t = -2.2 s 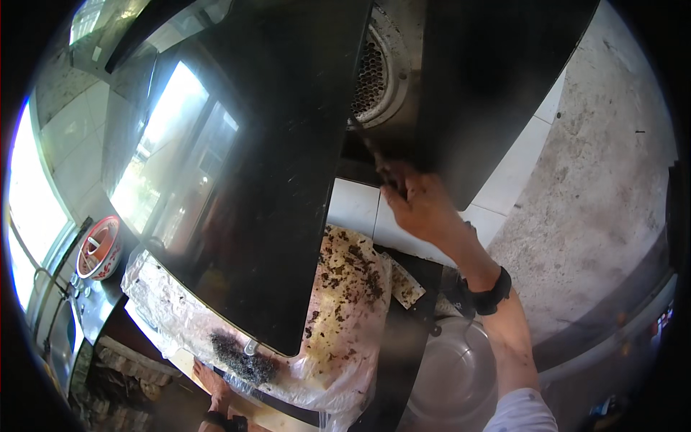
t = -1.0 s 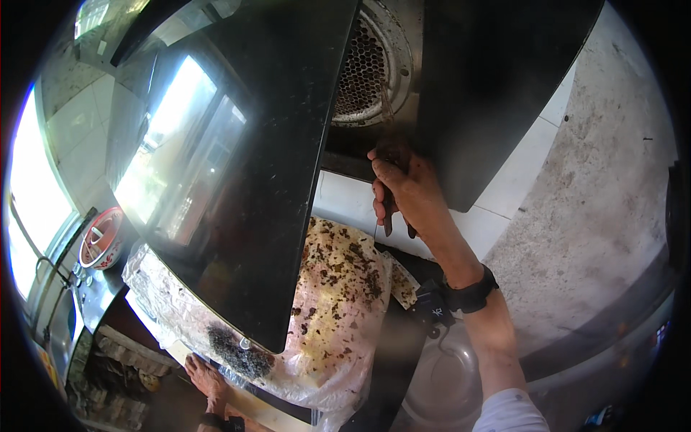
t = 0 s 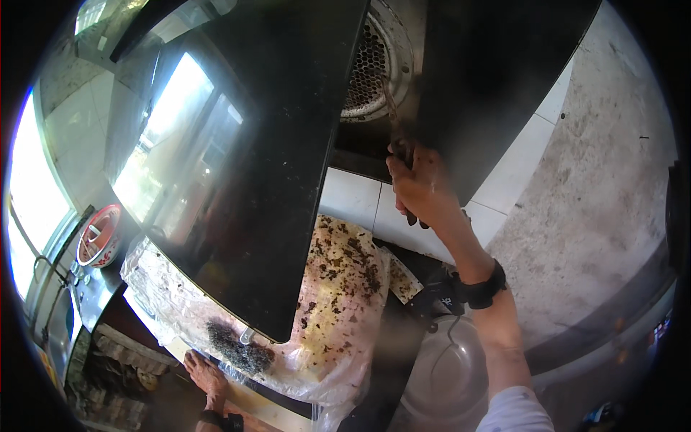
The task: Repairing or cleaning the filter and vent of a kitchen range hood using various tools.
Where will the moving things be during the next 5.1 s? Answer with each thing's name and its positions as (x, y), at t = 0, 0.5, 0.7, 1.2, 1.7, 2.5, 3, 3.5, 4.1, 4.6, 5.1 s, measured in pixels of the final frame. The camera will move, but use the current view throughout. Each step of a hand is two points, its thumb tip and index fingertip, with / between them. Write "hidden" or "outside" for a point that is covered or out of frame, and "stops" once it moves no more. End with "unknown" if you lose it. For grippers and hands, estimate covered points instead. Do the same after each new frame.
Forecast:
rusty metal shears: (402, 148) (380, 153) (381, 146) (404, 153) (394, 141) (397, 160) (398, 155) (390, 155) (385, 144) (384, 136) (381, 140)
right hand: (383, 158)/(383, 155) (358, 160)/(357, 155) (363, 147)/(363, 151) (388, 169)/(386, 168) (379, 149)/(377, 148) (396, 186)/(392, 181) (397, 184)/(393, 180) (385, 185)/(382, 187) (377, 166)/(374, 169) (382, 149)/(377, 148) (372, 158)/(370, 153)

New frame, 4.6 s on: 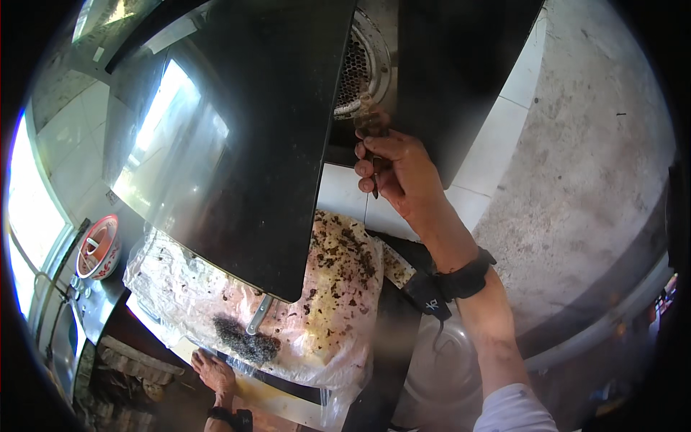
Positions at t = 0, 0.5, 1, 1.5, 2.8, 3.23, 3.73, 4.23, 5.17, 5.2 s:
rusty metal shears: (371, 127) (369, 131) (370, 133) (382, 137) (382, 133) (379, 132) (377, 119) (378, 122) (380, 127) (380, 127)
right hand: (370, 139)/(366, 138) (362, 147)/(360, 144) (364, 153)/(364, 151) (380, 163)/(380, 166) (379, 154)/(375, 148) (374, 150)/(374, 145) (375, 134)/(374, 131) unknown

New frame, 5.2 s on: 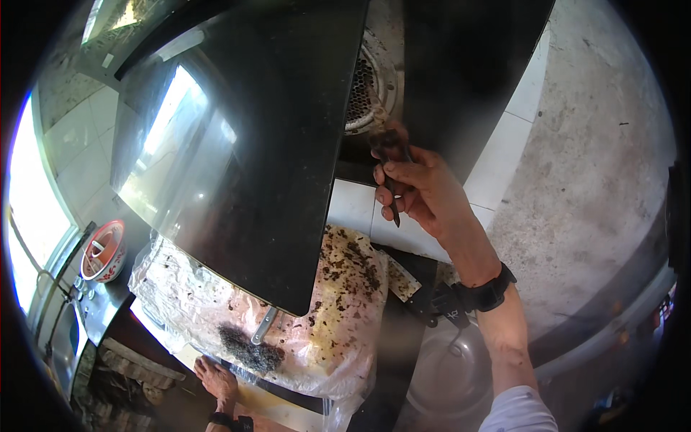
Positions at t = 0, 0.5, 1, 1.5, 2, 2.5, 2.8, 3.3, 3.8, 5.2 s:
rusty metal shears: (388, 144) (371, 123) (397, 143) (383, 147) (386, 160) (394, 245) (393, 220) (390, 161) (382, 138) (384, 141)
left hand: (217, 367)/(202, 358) (217, 367)/(202, 357) (217, 367)/(202, 357) (217, 366)/(202, 357) (217, 366)/(202, 356) (195, 361)/(185, 353) (218, 336)/(215, 326) (213, 366)/(202, 355) (218, 366)/(209, 357) (220, 366)/(211, 357)
right hand: (389, 165)/(381, 157) (371, 128)/(368, 129) (398, 166)/(396, 161) (382, 169)/(379, 164) (383, 178)/(380, 173) (391, 259)/(387, 255) (391, 236)/(384, 231) (386, 183)/(383, 185) (379, 154)/(376, 152) (387, 153)/(384, 155)

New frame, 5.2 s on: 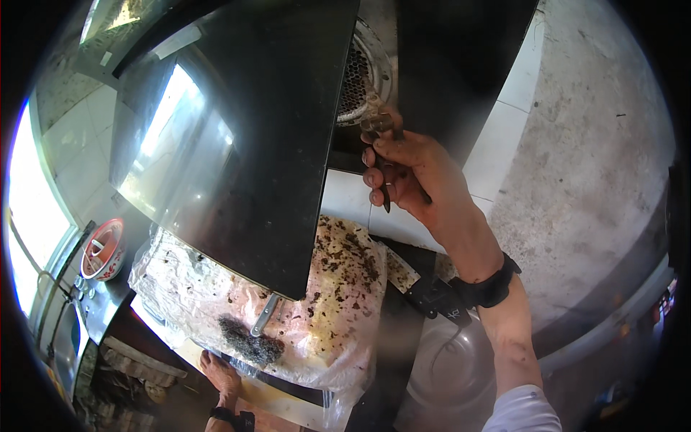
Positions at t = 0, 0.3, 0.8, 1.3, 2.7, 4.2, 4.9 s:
rusty metal shears: (379, 129) (377, 122) (377, 120) (387, 118) (386, 265) (310, 308) (310, 308)
left hand: (220, 361)/(211, 352) (220, 361)/(212, 352) (220, 360)/(211, 353) (220, 360)/(212, 353) (222, 359)/(212, 348) (219, 359)/(209, 348) (206, 370)/(201, 365)
right hand: (381, 140)/(379, 142) (377, 135)/(371, 135) (384, 127)/(378, 129) (390, 127)/(381, 132) (389, 288)/(395, 271) (328, 332)/(338, 298) (493, 427)/(494, 428)

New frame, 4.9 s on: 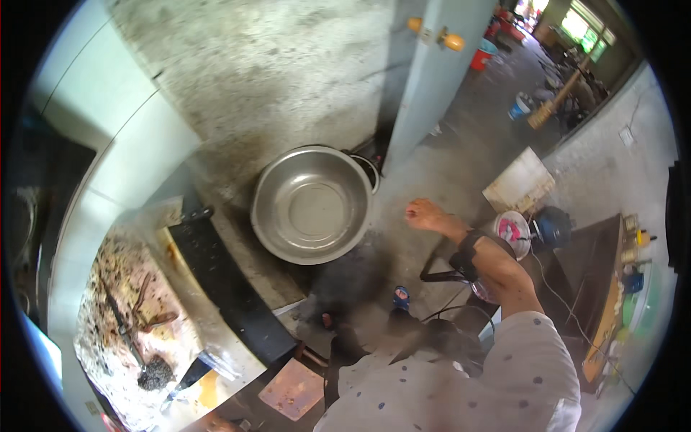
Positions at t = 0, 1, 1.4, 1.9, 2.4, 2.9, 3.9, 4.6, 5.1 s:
left hand: (206, 414)/(202, 415) (329, 235)/(324, 237) (386, 179)/(385, 178) (527, 58)/(527, 55) (553, 21)/(552, 13) (545, 12)/(544, 6) (515, 30)/(514, 30) (495, 46)/(494, 46) (499, 42)/(498, 42)
right hand: (408, 220)/(411, 218) (498, 229)/(499, 230) (524, 209)/(523, 212) (566, 73)/(568, 69) (578, 38)/(581, 35) (568, 25)/(570, 22) (556, 46)/(555, 44) (557, 67)/(557, 70) (555, 64)/(555, 65)

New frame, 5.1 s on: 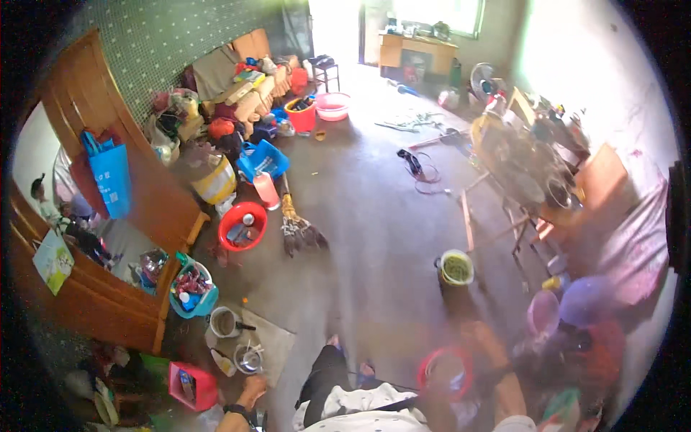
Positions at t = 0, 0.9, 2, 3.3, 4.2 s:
left hand: (264, 385)/(263, 385) (309, 183)/(307, 187) (337, 92)/(337, 95) (367, 51)/(366, 54) (376, 45)/(374, 46)
right hand: (463, 334)/(463, 329) (442, 161)/(443, 166) (421, 86)/(421, 89) (403, 47)/(404, 50) (397, 47)/(400, 47)

